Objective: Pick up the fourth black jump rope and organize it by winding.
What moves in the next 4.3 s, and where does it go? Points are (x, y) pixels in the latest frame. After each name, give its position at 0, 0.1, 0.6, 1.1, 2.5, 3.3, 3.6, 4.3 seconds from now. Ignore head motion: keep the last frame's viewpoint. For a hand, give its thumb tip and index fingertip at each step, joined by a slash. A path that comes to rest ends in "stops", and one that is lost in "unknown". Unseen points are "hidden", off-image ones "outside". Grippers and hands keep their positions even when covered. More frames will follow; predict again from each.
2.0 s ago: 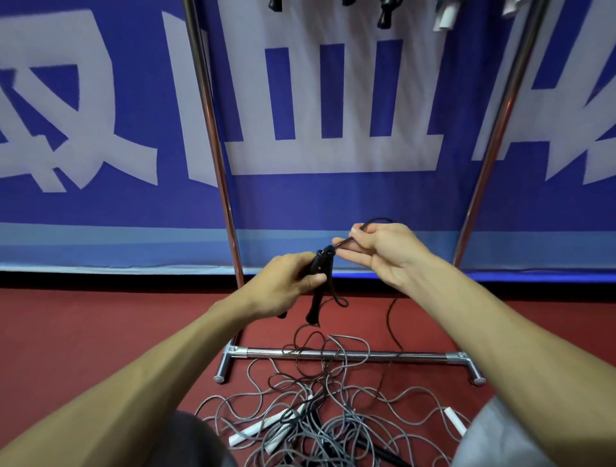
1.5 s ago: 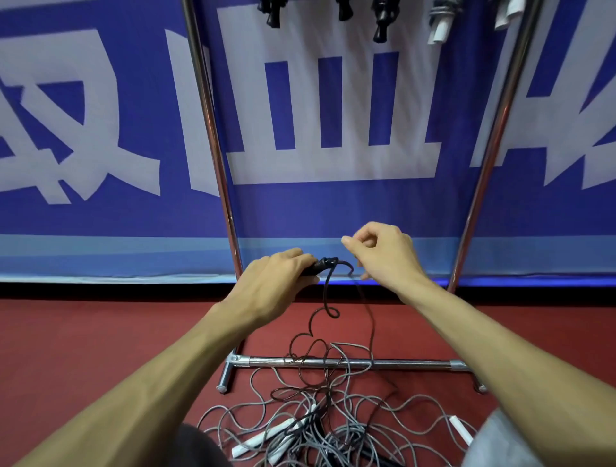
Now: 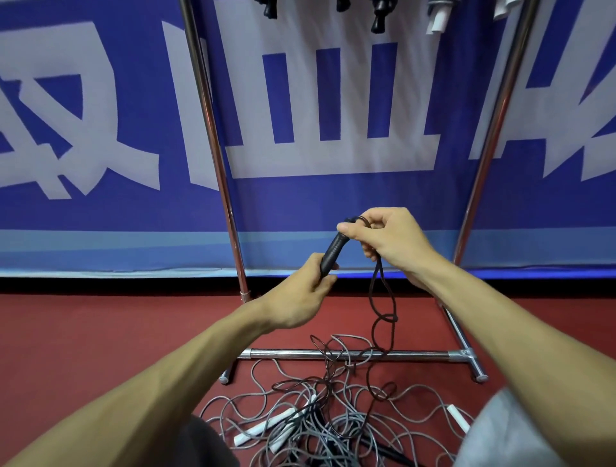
black jump rope: (330, 258) (330, 256) (324, 249) (258, 216) (308, 244) (334, 288) (332, 279) (332, 242)
left hand: (336, 271)/(336, 270) (336, 267)/(333, 273) (330, 255)/(323, 265) (271, 222)/(273, 230) (296, 241)/(316, 232) (325, 256)/(302, 282) (355, 284)/(319, 298) (324, 260)/(333, 255)
right hand: (338, 222)/(355, 237) (338, 218)/(355, 236) (348, 202)/(358, 231) (307, 293)/(307, 300) (345, 246)/(350, 259) (336, 253)/(339, 266) (348, 248)/(345, 262) (370, 206)/(359, 233)

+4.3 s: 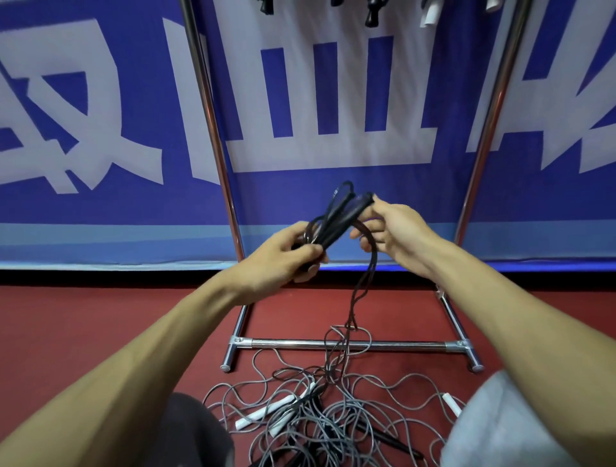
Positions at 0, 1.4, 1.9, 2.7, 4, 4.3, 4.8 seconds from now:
black jump rope: (325, 231) (320, 277) (346, 285) (316, 247) (329, 291) (335, 301) (328, 299)
left hand: (318, 249)/(326, 244) (306, 286)/(311, 272) (357, 302)/(343, 297) (314, 256)/(321, 244) (317, 304)/(317, 283) (325, 312)/(329, 296) (323, 308)/(316, 302)
right hand: (362, 197)/(351, 223) (339, 266)/(330, 265) (338, 258)/(349, 257) (338, 222)/(338, 214) (342, 262)/(328, 263) (336, 268)/(358, 267) (344, 273)/(361, 268)

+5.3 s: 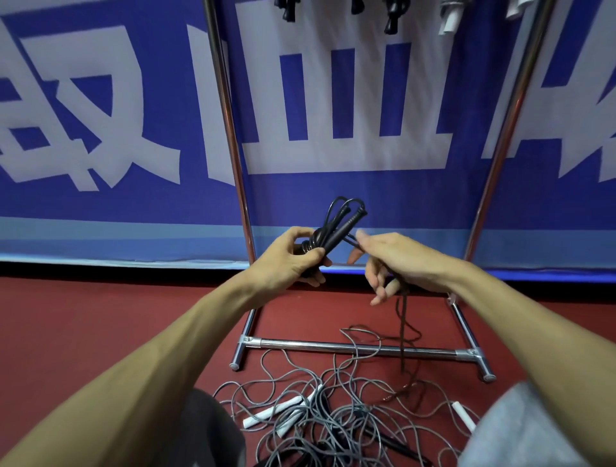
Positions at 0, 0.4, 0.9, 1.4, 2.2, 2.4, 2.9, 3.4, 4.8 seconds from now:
black jump rope: (321, 241) (316, 248) (336, 284) (348, 278) (314, 241) (313, 255) (344, 300) (340, 247) (333, 289)
left hand: (322, 249)/(322, 237) (319, 259)/(316, 248) (320, 298)/(331, 278) (368, 293)/(356, 283) (321, 249)/(319, 248) (321, 265)/(314, 253) (348, 317)/(355, 298) (349, 254)/(351, 250) (341, 301)/(339, 293)
right hand: (352, 237)/(349, 266) (369, 283)/(359, 281) (339, 263)/(338, 263) (356, 259)/(360, 263) (371, 280)/(357, 276) (370, 267)/(350, 278) (348, 274)/(365, 264) (365, 247)/(359, 256) (336, 262)/(340, 268)

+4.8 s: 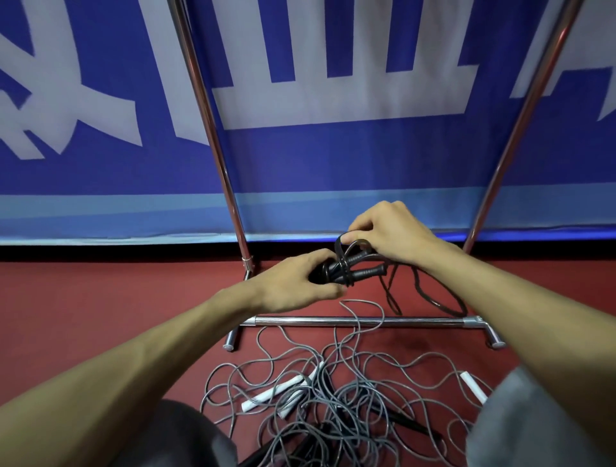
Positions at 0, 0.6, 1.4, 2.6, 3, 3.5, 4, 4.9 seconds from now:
black jump rope: (337, 271) (305, 221) (310, 273) (321, 301) (331, 308) (329, 258) (277, 225) (361, 289)
left hand: (348, 286)/(345, 275) (310, 227)/(315, 206) (303, 286)/(309, 260) (326, 318)/(315, 293) (344, 321)/(326, 308) (327, 274)/(333, 277) (280, 201)/(292, 200) (355, 305)/(358, 287)
right hand: (339, 237)/(344, 243) (346, 277)/(337, 258) (339, 263)/(348, 278) (334, 249)/(343, 251) (349, 231)/(374, 232) (367, 260)/(395, 256) (344, 301)/(340, 268) (354, 231)/(356, 244)

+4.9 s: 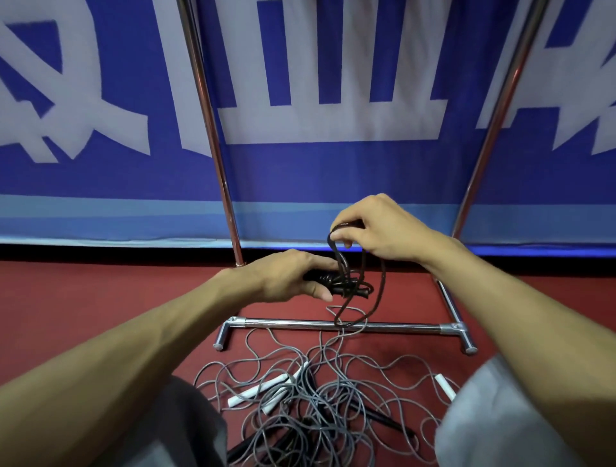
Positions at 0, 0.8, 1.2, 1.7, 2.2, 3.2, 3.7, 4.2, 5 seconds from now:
black jump rope: (337, 282) (338, 294) (321, 237) (281, 223) (293, 219) (336, 259) (313, 231) (298, 224) (294, 214)
left hand: (331, 296)/(336, 281) (353, 311)/(320, 292) (318, 237)/(332, 240) (286, 199)/(301, 216) (295, 217)/(301, 219) (363, 268)/(360, 266) (322, 206)/(335, 215) (305, 197)/(318, 208) (304, 216)/(298, 202)
right hand: (332, 232)/(334, 243) (336, 236)/(338, 236) (344, 225)/(368, 230) (331, 271)/(332, 259) (315, 282)/(317, 272) (333, 224)/(343, 229) (351, 219)/(351, 223) (334, 254)/(339, 242) (337, 245)/(341, 259)

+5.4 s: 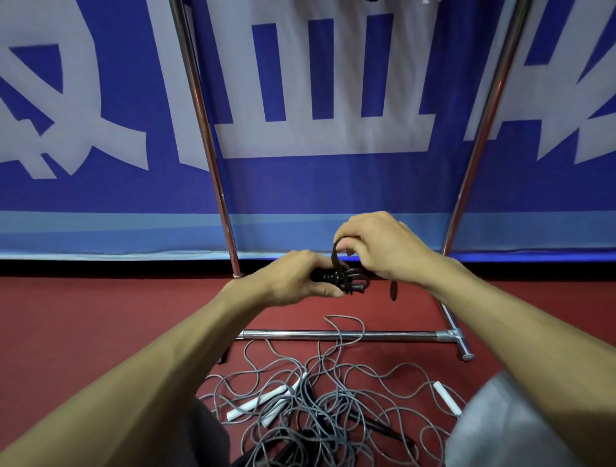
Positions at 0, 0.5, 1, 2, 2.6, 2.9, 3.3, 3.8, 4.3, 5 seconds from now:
black jump rope: (334, 277) (340, 252) (298, 243) (304, 242) (305, 251) (308, 232) (325, 230) (320, 231) (320, 257) (300, 151)
left hand: (345, 297)/(346, 279) (359, 260)/(358, 261) (311, 217)/(322, 206) (323, 241)/(317, 227) (324, 227)/(325, 220) (320, 220)/(319, 210) (339, 230)/(338, 213) (332, 237)/(330, 224) (337, 249)/(328, 236) (302, 42)/(309, 72)
right hand: (342, 236)/(334, 249) (352, 220)/(350, 230) (340, 240)/(341, 252) (337, 203)/(323, 209) (344, 192)/(339, 184) (336, 211)/(332, 221) (350, 215)/(353, 233) (337, 226)/(332, 229) (352, 182)/(344, 197) outside

